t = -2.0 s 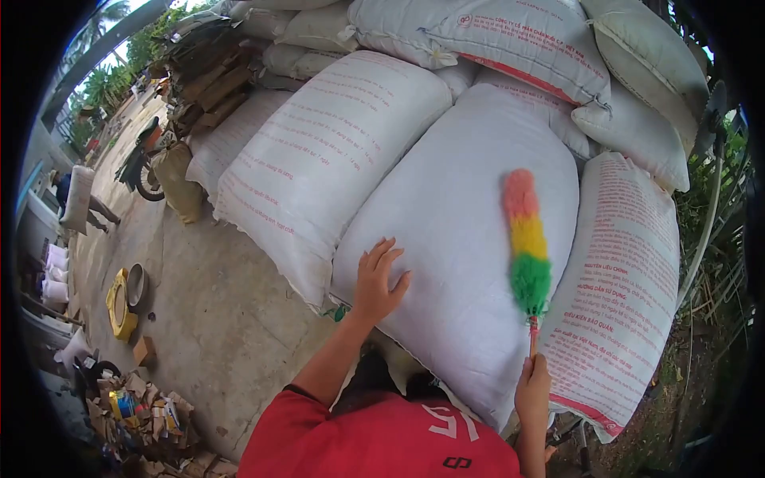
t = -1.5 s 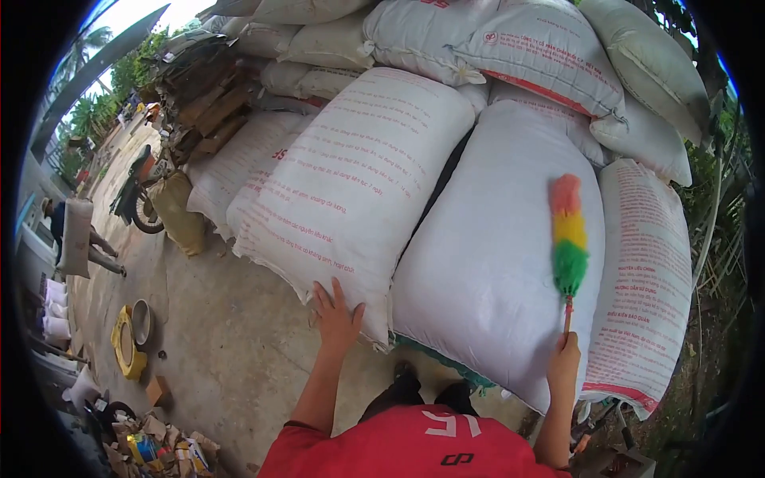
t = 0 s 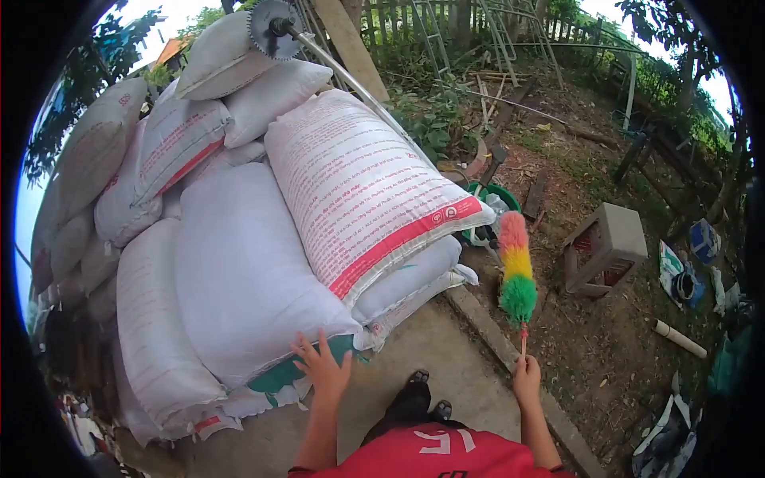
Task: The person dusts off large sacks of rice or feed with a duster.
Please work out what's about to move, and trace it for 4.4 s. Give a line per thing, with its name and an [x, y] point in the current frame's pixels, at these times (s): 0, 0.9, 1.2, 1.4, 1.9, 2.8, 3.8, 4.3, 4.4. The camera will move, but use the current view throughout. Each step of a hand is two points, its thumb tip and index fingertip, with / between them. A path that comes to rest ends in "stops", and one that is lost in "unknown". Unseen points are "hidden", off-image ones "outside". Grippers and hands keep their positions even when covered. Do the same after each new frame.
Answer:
pink, yellow and green feather duster: [518, 277] [601, 440] [603, 477] outside hidden hidden hidden hidden hidden
left hand: [349, 356]/[320, 333] [517, 371]/[533, 343] [526, 433]/[548, 414] [534, 471]/[553, 452] outside unknown
right hand: [521, 357]/[517, 361] outside outside outside unknown

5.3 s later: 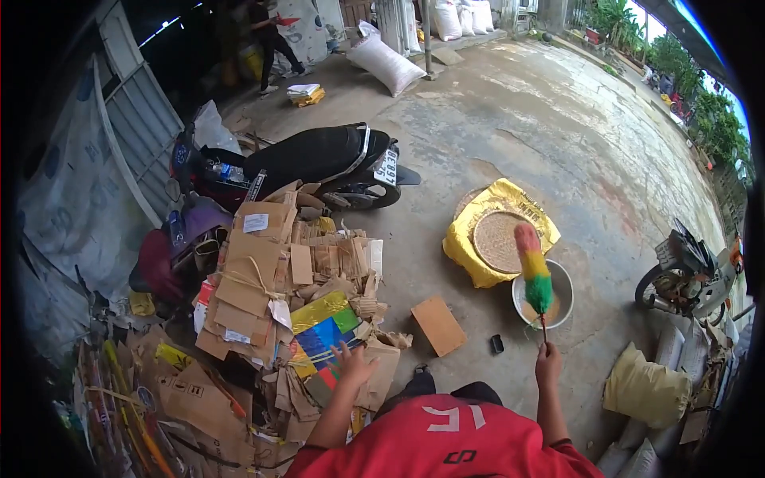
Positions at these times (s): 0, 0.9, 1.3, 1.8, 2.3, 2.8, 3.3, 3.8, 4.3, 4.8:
pink, yellow and green feather duster: [537, 277] [457, 173] [413, 120] [422, 106] [402, 127] [356, 121] [343, 126] [313, 132] [282, 129] [270, 126]
left hand: [379, 361]/[363, 348] [430, 261]/[409, 260] [435, 249]/[415, 259] [398, 212]/[384, 222] [365, 139]/[358, 143] [367, 139]/[362, 140] [365, 130]/[363, 139] stops
right hand: [543, 346]/[545, 344] [501, 199]/[500, 199] [461, 130]/[458, 132] [454, 119]/[453, 121] [435, 130]/[435, 133] [396, 100]/[392, 102] [363, 100]/[360, 102] [334, 104]/[330, 107] [314, 109]/[313, 111] [301, 116]/[302, 117]

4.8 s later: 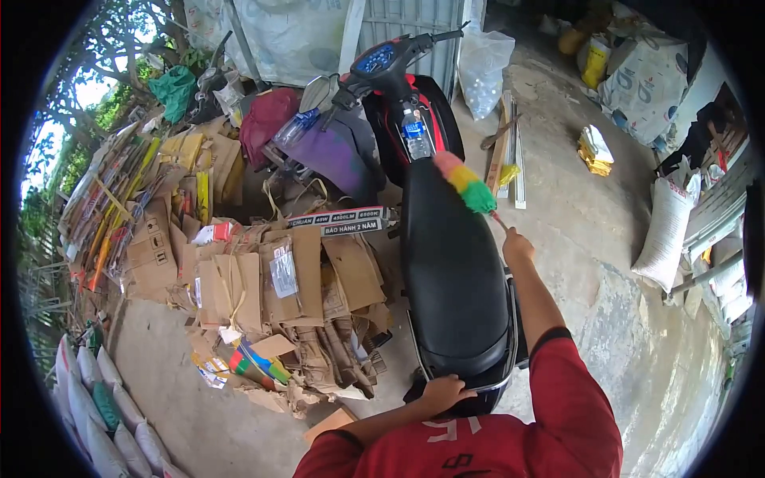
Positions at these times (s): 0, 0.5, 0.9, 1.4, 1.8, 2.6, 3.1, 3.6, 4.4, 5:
pink, yellow and green feather duster: [470, 188] [515, 249] [532, 324] [580, 352] [633, 329] [630, 215] [605, 141] [589, 89] [576, 42] [585, 36]
left hand: [474, 394]/[455, 392] [476, 395]/[456, 393] [478, 396]/[460, 395] [538, 376]/[527, 367] [582, 351]/[572, 340] [629, 218]/[628, 207] [601, 149]/[595, 146] [586, 87]/[585, 83] [553, 41]/[550, 40] [564, 31]/[561, 32]
right hand: [510, 238]/[512, 238] [537, 306]/[539, 307] [551, 370]/[549, 374] [593, 399]/[588, 401] [630, 379]/[624, 381] [651, 239]/[650, 241] [630, 149]/[629, 153] [608, 104]/[609, 109] [587, 51]/[588, 54] [588, 40]/[589, 43]

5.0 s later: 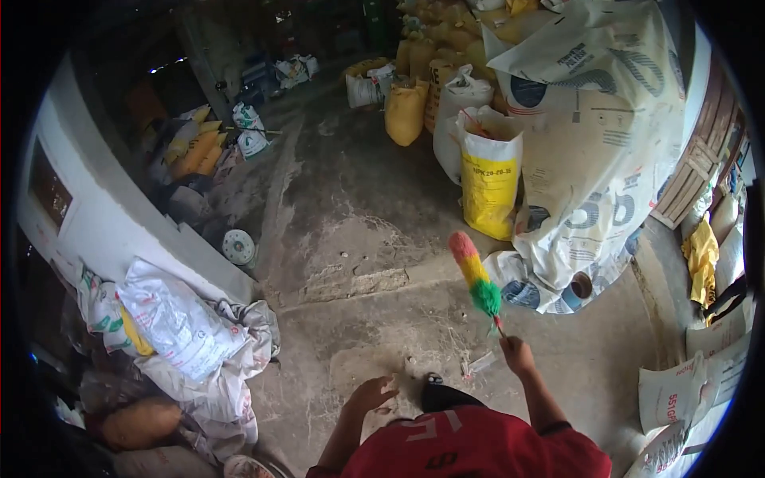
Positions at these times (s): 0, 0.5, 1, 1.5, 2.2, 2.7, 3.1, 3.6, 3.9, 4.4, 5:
pink, yellow and green feather duster: [479, 282] [399, 164] [418, 92] [453, 69] [434, 51] [402, 69] [440, 55] [446, 46] [447, 52] [474, 61] [441, 52]
left hand: [390, 388]/[380, 375] [319, 287]/[307, 292] [343, 136]/[338, 137] [344, 117]/[337, 121] [364, 80]/[362, 81] [364, 84]/[360, 88] [371, 74]/[369, 77] [387, 70]/[386, 73] [392, 72]/[390, 76] [399, 76]/[396, 79] [392, 83]/[390, 86]
right hand: [502, 339]/[506, 345] [420, 193]/[427, 199] [431, 108]/[435, 111] [453, 80]/[457, 84] [431, 59]/[434, 61] [416, 71]/[418, 74] [425, 63]/[425, 66] [434, 55]/[433, 57] [436, 60]/[437, 63] [453, 68]/[451, 71] [439, 58]/[441, 59]

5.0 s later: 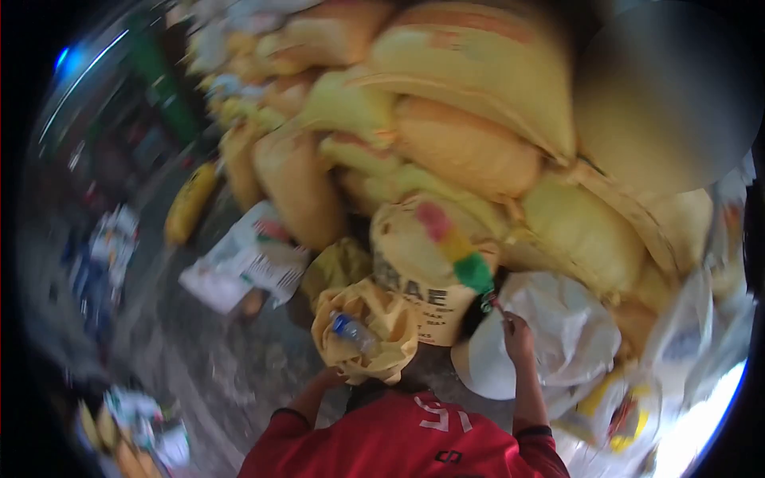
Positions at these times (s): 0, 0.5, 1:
pink, yellow and green feather duster: [463, 257] [442, 208] [406, 220]
left hand: [349, 377]/[342, 375] [316, 447]/[312, 453] [290, 416]/[291, 421]
right hand: [505, 323]/[508, 317] [485, 247]/[484, 244] [409, 259]/[412, 246]

